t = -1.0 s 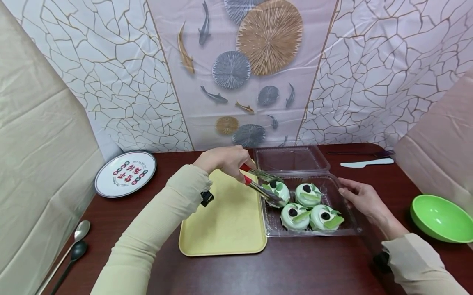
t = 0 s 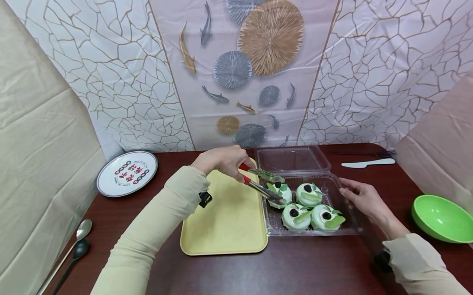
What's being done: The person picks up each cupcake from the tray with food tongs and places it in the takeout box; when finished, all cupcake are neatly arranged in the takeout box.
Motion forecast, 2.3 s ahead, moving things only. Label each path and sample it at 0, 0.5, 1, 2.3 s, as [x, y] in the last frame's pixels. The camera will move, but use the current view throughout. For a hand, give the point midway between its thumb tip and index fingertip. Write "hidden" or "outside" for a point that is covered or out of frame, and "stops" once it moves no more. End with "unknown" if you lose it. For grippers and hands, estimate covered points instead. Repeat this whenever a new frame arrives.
red-handled metal food tongs: [260, 181] [261, 181] [259, 186] [156, 201]
left hand: [254, 176] [256, 177] [251, 180] [159, 200]

